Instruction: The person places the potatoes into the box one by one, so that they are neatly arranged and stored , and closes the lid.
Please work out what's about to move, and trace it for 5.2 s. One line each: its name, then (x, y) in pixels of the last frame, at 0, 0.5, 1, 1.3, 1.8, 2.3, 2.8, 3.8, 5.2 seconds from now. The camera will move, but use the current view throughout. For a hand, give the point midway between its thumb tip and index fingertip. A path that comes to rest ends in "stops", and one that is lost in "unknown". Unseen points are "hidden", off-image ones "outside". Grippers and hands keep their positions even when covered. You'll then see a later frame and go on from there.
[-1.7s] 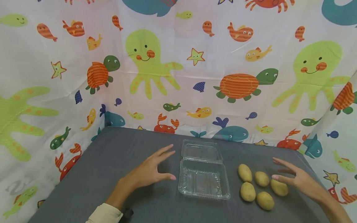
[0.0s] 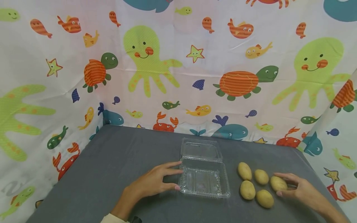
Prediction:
yellow potato: (278, 184) (278, 182) (276, 178) (275, 175) (269, 172) (259, 171) (250, 170) (232, 169) (206, 171)
right hand: (274, 180) (275, 177) (274, 173) (272, 171) (266, 169) (258, 167) (249, 167) (230, 167) (206, 169)

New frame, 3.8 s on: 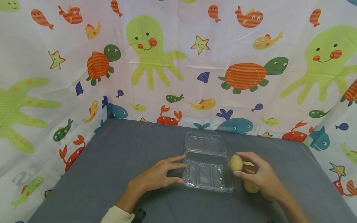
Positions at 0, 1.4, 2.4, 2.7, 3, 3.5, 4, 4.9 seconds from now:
yellow potato: (236, 164) (210, 166) (199, 167) (197, 166) (195, 166) stops
right hand: (235, 162) (209, 164) (199, 165) (196, 165) (194, 165) (192, 164) (192, 165) (195, 163)

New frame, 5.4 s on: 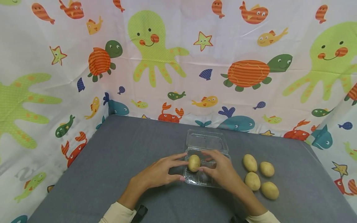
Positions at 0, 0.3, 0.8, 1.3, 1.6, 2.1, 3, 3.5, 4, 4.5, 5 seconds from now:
right hand: (201, 159) (206, 160) (216, 161) (229, 162) (236, 163) (249, 165) (267, 171) (268, 176) (265, 184) (265, 187) (265, 188)

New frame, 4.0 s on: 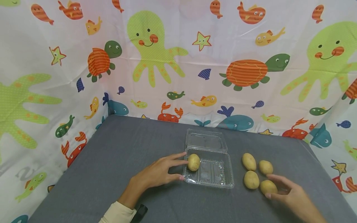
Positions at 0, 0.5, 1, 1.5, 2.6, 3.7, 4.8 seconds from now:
yellow potato: (268, 188) (268, 188) (268, 188) (267, 187) (266, 179) (248, 171) (231, 167)
right hand: (264, 183) (264, 186) (264, 186) (264, 185) (265, 174) (247, 167) (232, 164)

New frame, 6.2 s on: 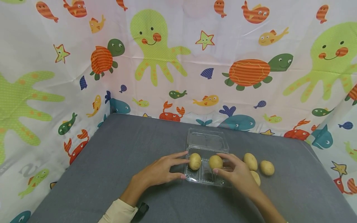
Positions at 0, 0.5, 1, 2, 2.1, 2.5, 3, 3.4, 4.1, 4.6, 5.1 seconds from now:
yellow potato: (216, 162) (211, 163) (209, 163) stops
right hand: (215, 161) (211, 160) (210, 160) (208, 161) (208, 161) (208, 162) (209, 161) (212, 159) (219, 157) (227, 158) (235, 160)

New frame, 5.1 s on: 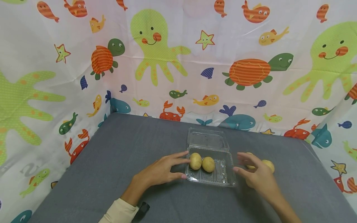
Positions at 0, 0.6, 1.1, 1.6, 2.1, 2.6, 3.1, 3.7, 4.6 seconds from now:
right hand: (235, 160) (244, 163) (249, 165) (251, 168) (251, 171) (250, 173) (250, 175) (250, 175) (249, 170)

